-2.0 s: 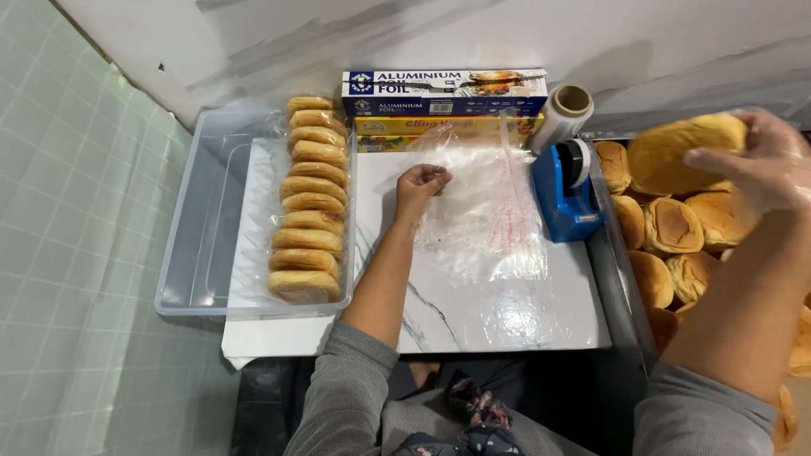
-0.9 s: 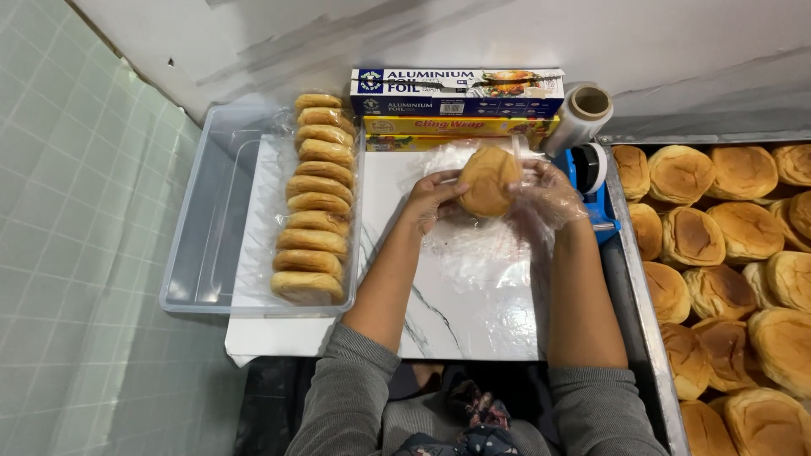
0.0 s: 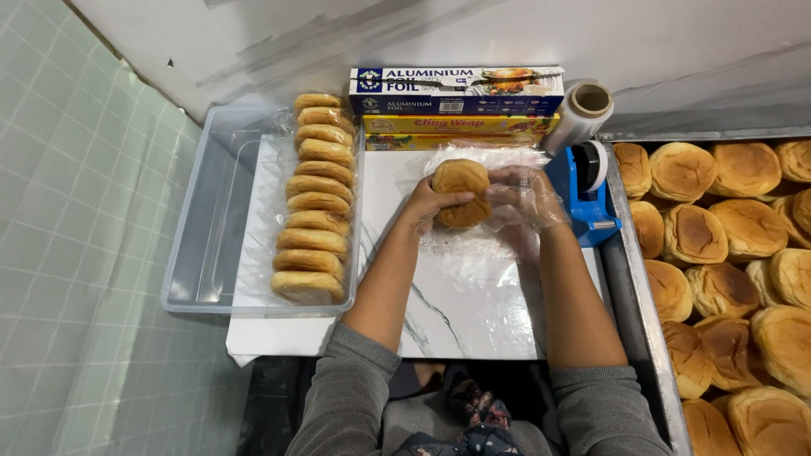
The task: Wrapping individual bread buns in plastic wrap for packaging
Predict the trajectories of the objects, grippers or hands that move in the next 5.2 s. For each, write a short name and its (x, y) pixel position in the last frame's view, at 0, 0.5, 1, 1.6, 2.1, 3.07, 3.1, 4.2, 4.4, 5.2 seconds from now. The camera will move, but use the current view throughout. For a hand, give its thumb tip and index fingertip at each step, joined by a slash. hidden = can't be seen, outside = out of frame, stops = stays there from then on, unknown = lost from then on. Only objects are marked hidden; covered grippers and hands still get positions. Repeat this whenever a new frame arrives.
round golden bread bun: (460, 193) (450, 171) (484, 181) (475, 184) (470, 173) (464, 183) (464, 183) (446, 172) (426, 219) (296, 291)
clear plastic bag: (482, 193) (473, 160) (485, 165) (476, 173) (473, 169) (467, 178) (467, 178) (445, 164) (429, 219) (299, 291)
left hand: (476, 200)/(460, 175) (453, 165)/(445, 158) (437, 158)/(444, 149) (441, 155)/(443, 159) (433, 155)/(438, 165) (437, 179)/(433, 191) (437, 179)/(433, 190) (456, 169)/(440, 154) (440, 247)/(431, 205) (296, 310)/(308, 276)
right hand: (491, 189)/(490, 171) (517, 155)/(525, 161) (527, 153)/(520, 148) (504, 169)/(513, 161) (514, 157)/(513, 167) (457, 197)/(454, 178) (454, 199)/(450, 178) (470, 212)/(473, 204) (486, 186)/(485, 178) (482, 184)/(484, 177)

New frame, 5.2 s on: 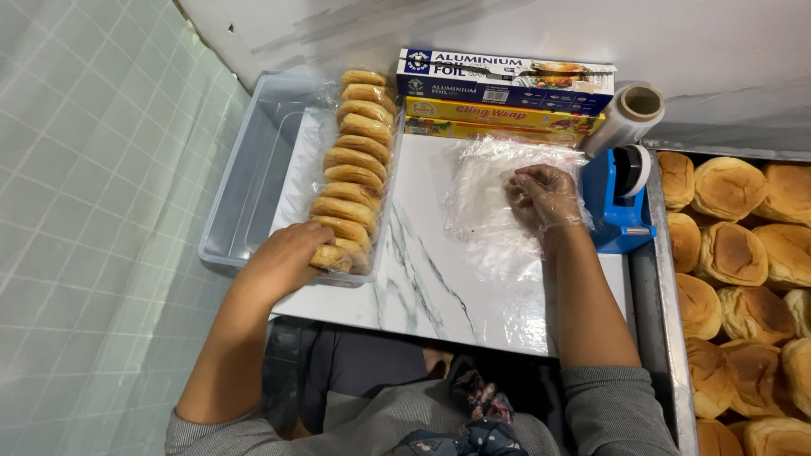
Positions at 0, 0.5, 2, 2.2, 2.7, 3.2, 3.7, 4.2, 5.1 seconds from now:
round golden bread bun: (326, 256) (248, 94) (312, 87) (308, 96) stops
clear plastic bag: (328, 256) (253, 93) (315, 87) (310, 96) stops
clear plastic bag: hidden hidden hidden hidden hidden (518, 193) (519, 190) (518, 174) (519, 189)
left hand: (322, 276)/(337, 245) (241, 115)/(241, 90) (305, 88)/(273, 62) (295, 56)/(263, 51) (501, 225)/(526, 210) (529, 219)/(526, 184) (509, 189)/(522, 165) (514, 185)/(473, 142) (507, 188)/(501, 179)
right hand: (518, 177)/(520, 170) (517, 175)/(518, 174) (518, 172)/(518, 170) (532, 165)/(531, 160) (615, 163)/(610, 151) (604, 158)/(589, 154) (583, 153)/(565, 153) (558, 160)/(563, 155) (548, 172)/(552, 164)

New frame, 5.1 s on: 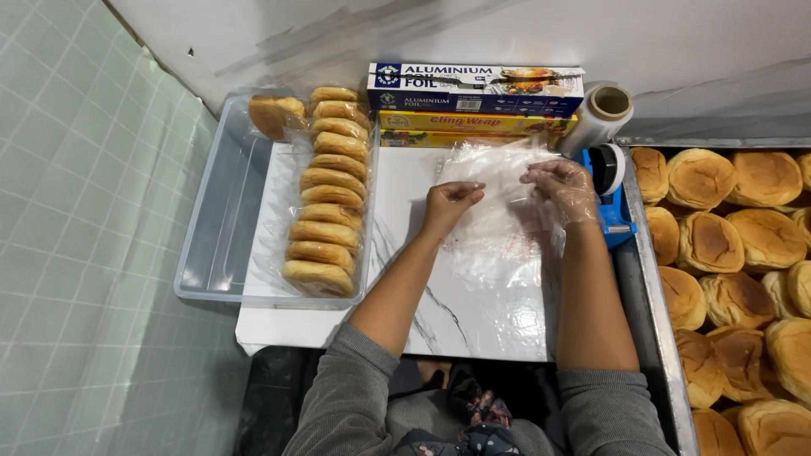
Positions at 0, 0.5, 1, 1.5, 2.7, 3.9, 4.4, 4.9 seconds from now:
left hand: (488, 193)/(482, 184) (478, 187)/(461, 170) (482, 195)/(477, 173) (482, 194)/(469, 157) (436, 167)/(448, 160) stops
right hand: (528, 175)/(531, 166) (541, 163)/(552, 163) (516, 203)/(492, 172) (512, 191)/(490, 156) unknown

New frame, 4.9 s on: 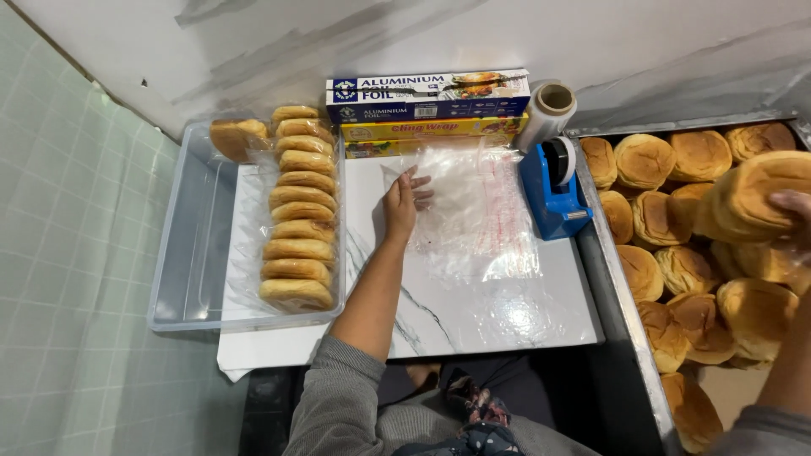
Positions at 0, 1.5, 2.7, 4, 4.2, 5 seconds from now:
round golden bread bun: hidden (505, 159) (449, 177) (461, 197) (453, 197) (444, 181)
left hand: (403, 174)/(416, 167) (402, 168)/(412, 163) (460, 203)/(437, 169) (446, 182)/(441, 164) (440, 170)/(439, 175) (419, 167)/(420, 183)

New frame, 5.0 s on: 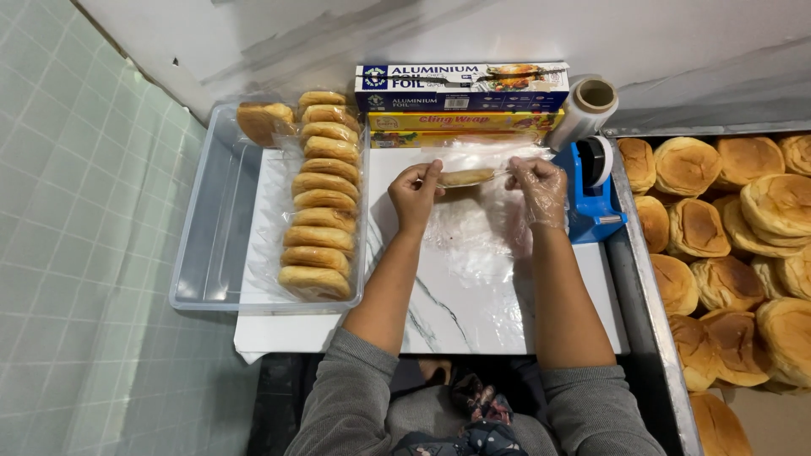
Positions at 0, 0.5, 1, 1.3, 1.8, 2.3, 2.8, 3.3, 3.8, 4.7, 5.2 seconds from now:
round golden bread bun: (465, 179) (462, 185) (474, 167) (464, 187) (412, 183) (241, 144) (273, 132) (263, 123) (271, 125) (268, 135) (268, 135)
clear plastic bag: (470, 177) (465, 181) (474, 167) (464, 181) (412, 174) (246, 144) (276, 135) (267, 127) (273, 128) (268, 138) (268, 138)
left hand: (440, 163)/(440, 180) (432, 178)/(438, 193) (448, 171)/(413, 150) (476, 187)/(467, 171) (421, 190)/(400, 166) (231, 151)/(237, 140) (280, 150)/(269, 119) (286, 146)/(236, 112) (278, 134)/(252, 102) (490, 204)/(507, 183) (503, 213)/(507, 184)
right hand: (511, 159)/(513, 173) (495, 173)/(495, 163) (480, 182)/(484, 164) (468, 190)/(471, 180) (497, 169)/(499, 165) (512, 161)/(511, 160) (514, 160)/(513, 159) (516, 158)/(516, 159) (518, 157)/(521, 157) (567, 156)/(573, 153) (564, 156)/(568, 152)

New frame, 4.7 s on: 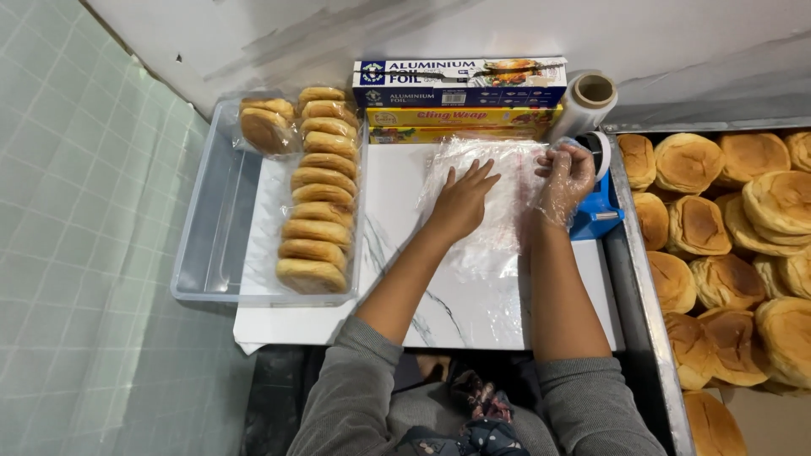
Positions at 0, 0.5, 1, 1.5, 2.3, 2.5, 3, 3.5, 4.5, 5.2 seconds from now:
clear plastic bag: (482, 196) (482, 196) (494, 180) (491, 171) (480, 185) (480, 184) (481, 186) (481, 192) (492, 189) (490, 206)
left hand: (483, 200)/(500, 179) (496, 208)/(500, 180) (465, 173)/(472, 145) (453, 161)/(441, 145) (457, 171)/(445, 176) (455, 170)/(441, 183) (467, 175)/(458, 172) (460, 173)/(444, 179) (457, 168)/(446, 156) (460, 169)/(463, 161)
right hand: (560, 151)/(565, 148) (557, 152)/(561, 147) (540, 146)/(531, 137) (520, 159)/(527, 155) (498, 165)/(497, 160) (502, 165)/(499, 163) (491, 172)/(500, 166) (504, 169)/(505, 166) (505, 193)/(479, 160) (465, 191)/(455, 151)

